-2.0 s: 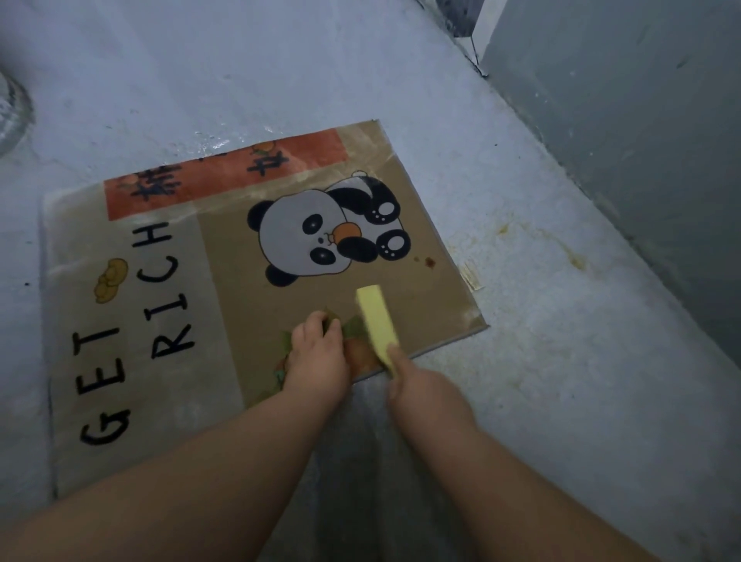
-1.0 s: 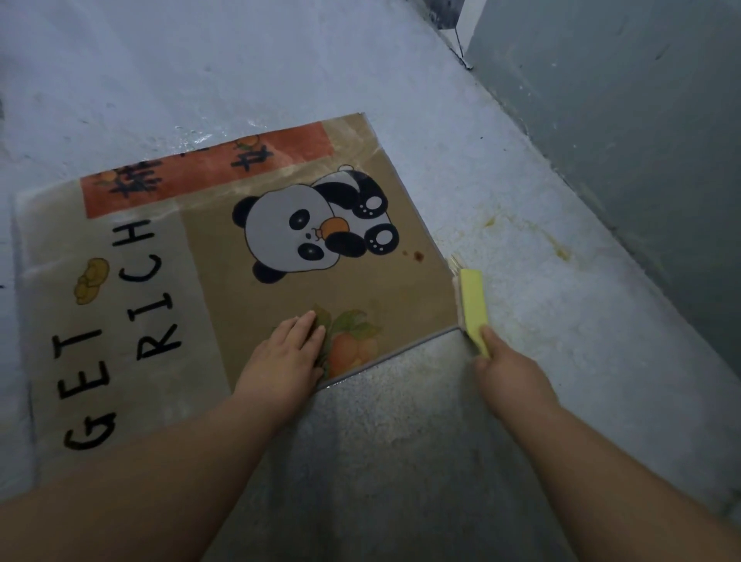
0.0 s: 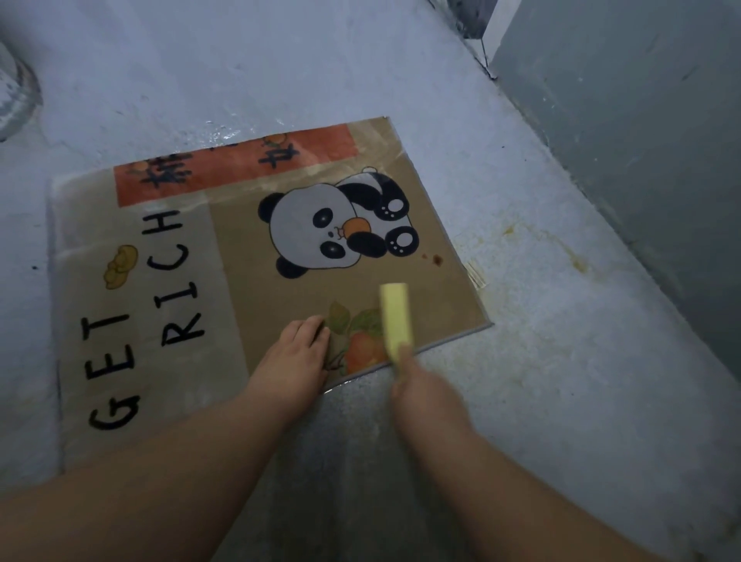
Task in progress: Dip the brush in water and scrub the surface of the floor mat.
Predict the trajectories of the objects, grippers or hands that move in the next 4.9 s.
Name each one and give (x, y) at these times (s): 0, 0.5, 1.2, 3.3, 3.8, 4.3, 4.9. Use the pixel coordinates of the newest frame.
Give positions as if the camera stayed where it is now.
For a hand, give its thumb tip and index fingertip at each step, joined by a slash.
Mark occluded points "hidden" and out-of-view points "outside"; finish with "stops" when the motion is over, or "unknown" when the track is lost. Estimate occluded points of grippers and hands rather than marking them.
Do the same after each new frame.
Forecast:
yellow scrub brush: (397, 322) (332, 346) (447, 318) (146, 405) (130, 404) (115, 403) (155, 411)
left hand: (327, 365)/(326, 319) (292, 365)/(292, 320) (265, 365)/(269, 322) (60, 443)/(74, 407) (34, 442)/(51, 422) (31, 438)/(48, 404) (105, 409)/(107, 371)
right hand: (405, 375)/(401, 341) (350, 394)/(348, 355) (448, 363)/(457, 329) (170, 456)/(174, 409) unknown

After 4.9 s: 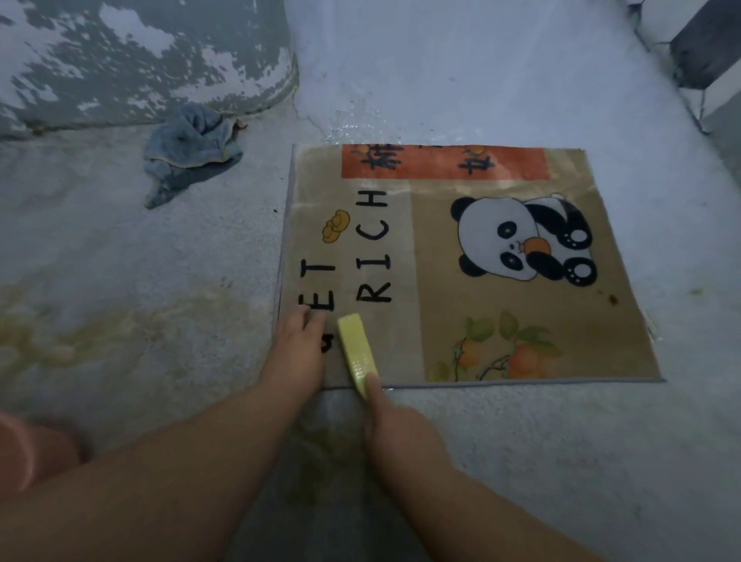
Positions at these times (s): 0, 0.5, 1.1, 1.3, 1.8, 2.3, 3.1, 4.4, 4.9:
yellow scrub brush: (358, 352) (450, 355) (599, 354) (559, 354) (563, 354) (602, 353) (471, 322) (312, 273) (182, 313)
panda print floor mat: (454, 254) (454, 254) (454, 254) (454, 254) (454, 254) (454, 254) (454, 254) (435, 256) (325, 284)
left hand: (318, 338)/(318, 308) (425, 358)/(426, 326) (480, 362)/(478, 329) (483, 363)/(478, 325) (492, 366)/(487, 321) (485, 361)/(487, 319) (440, 348)/(445, 315) (280, 272)/(292, 261) (142, 317)/(155, 306)
right hand: (373, 411)/(369, 366) (460, 410)/(456, 369) (606, 400)/(604, 365) (560, 405)/(558, 367) (571, 406)/(566, 368) (613, 401)/(611, 366) (473, 371)/(476, 332) (308, 319)/(317, 284) (184, 360)/(194, 321)

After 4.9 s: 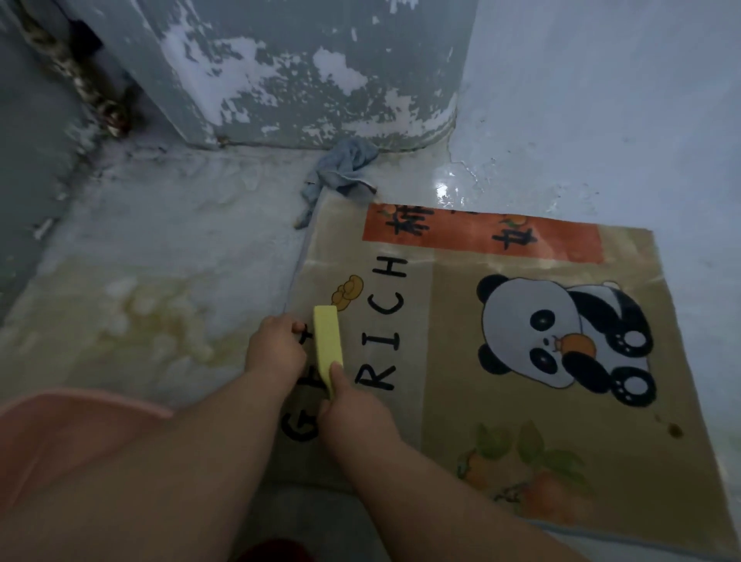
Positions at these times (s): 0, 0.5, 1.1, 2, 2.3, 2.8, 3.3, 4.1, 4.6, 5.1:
yellow scrub brush: (329, 346) (380, 326) (641, 337) outside outside hidden outside (716, 462) (678, 434) (706, 488)
panda print floor mat: (472, 348) (443, 342) stops
left hand: (288, 338)/(297, 327) (336, 326)/(334, 298) (554, 316)/(551, 277) outside outside unknown
right hand: (325, 397)/(334, 355) (381, 371)/(388, 334) (667, 430)/(638, 364) unknown

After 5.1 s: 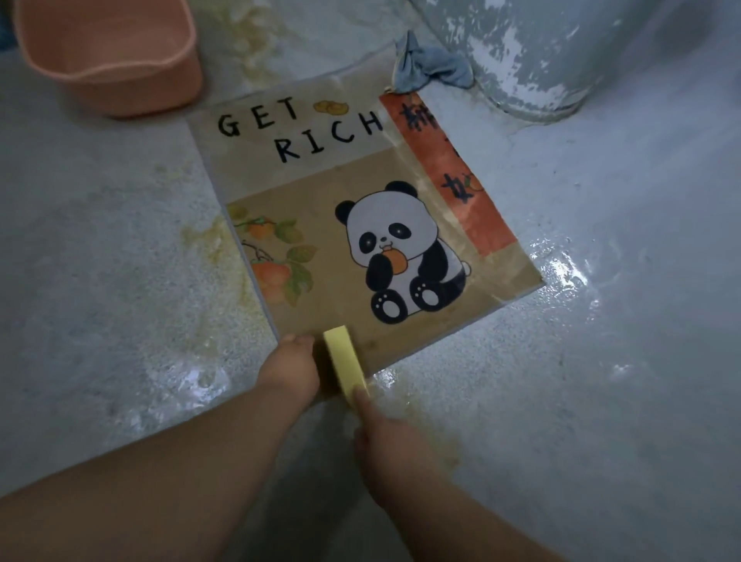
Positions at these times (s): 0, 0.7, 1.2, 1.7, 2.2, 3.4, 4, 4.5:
yellow scrub brush: (346, 365) (411, 327) (347, 352) (331, 369) (385, 359) (379, 361) (427, 338) (401, 348)
left hand: (301, 360)/(307, 331) (300, 365)/(306, 329) (299, 358)/(307, 331) (280, 391)/(303, 348) (280, 399)/(301, 355) (311, 377)/(323, 340) (310, 382)/(320, 353) (313, 383)/(322, 357)
right hand: (360, 412)/(357, 373) (420, 376)/(418, 341) (364, 407)/(357, 367) (354, 420)/(342, 379) (411, 405)/(401, 366) (413, 409)/(395, 367) (446, 389)/(438, 348) (422, 404)/(414, 361)

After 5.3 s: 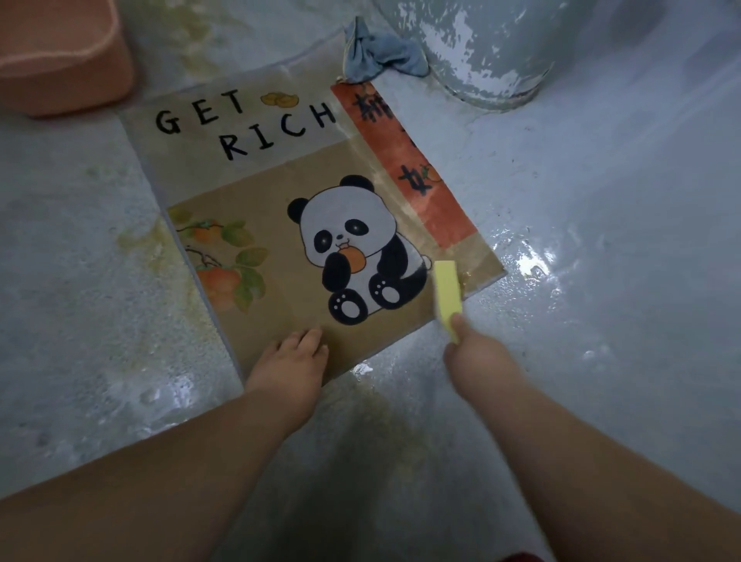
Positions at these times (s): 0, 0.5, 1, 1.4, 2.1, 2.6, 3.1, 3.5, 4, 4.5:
yellow scrub brush: (447, 298) (442, 293) (434, 295) (417, 281) (503, 267) (429, 292) (335, 352) (324, 357) (263, 402) (265, 384)
left hand: (313, 369)/(326, 336) (336, 360)/(350, 314) (343, 350)/(357, 308) (339, 357)/(356, 309) (333, 357)/(351, 311) (331, 357)/(348, 313) (279, 366)/(295, 329) (256, 356)/(265, 333) (222, 372)/(234, 343) (221, 353)/(228, 330)
right hand: (457, 345)/(454, 310) (449, 342)/(449, 306) (444, 339)/(443, 304) (430, 326)/(430, 291) (500, 308)/(501, 281) (435, 340)/(431, 308) (354, 408)/(349, 360) (336, 418)/(335, 372) (287, 470)/(275, 414) (281, 447)/(280, 396)

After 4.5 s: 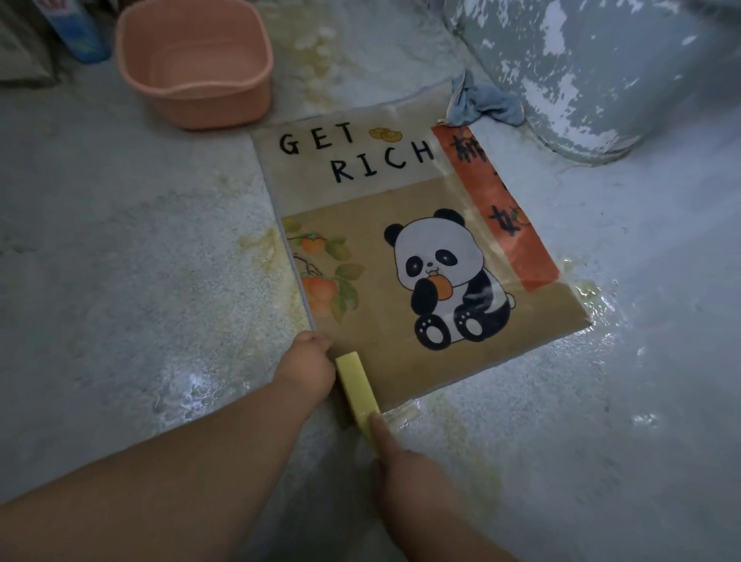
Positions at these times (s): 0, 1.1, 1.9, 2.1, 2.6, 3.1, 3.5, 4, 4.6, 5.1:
yellow scrub brush: (359, 392) (333, 285) (270, 364) (355, 364) (430, 358) (495, 349) (544, 352) (531, 352) (441, 345) (468, 344)
panda print floor mat: (405, 234) (399, 235) (337, 257) stops
left hand: (317, 356)/(321, 335) (305, 283)/(310, 276) (245, 333)/(237, 299) (262, 374)/(273, 320) (321, 412)/(327, 350) (338, 390)/(358, 337) (360, 399)/(398, 352) (366, 386)/(404, 348) stops
right hand: (371, 455)/(370, 406) (345, 324)/(342, 293) (286, 413)/(287, 369) (379, 411)/(374, 371) (448, 404)/(444, 366) (506, 392)/(509, 360) (542, 392)/(544, 362) (530, 393)/(533, 362) (449, 390)/(450, 354) (482, 388)/(480, 357)

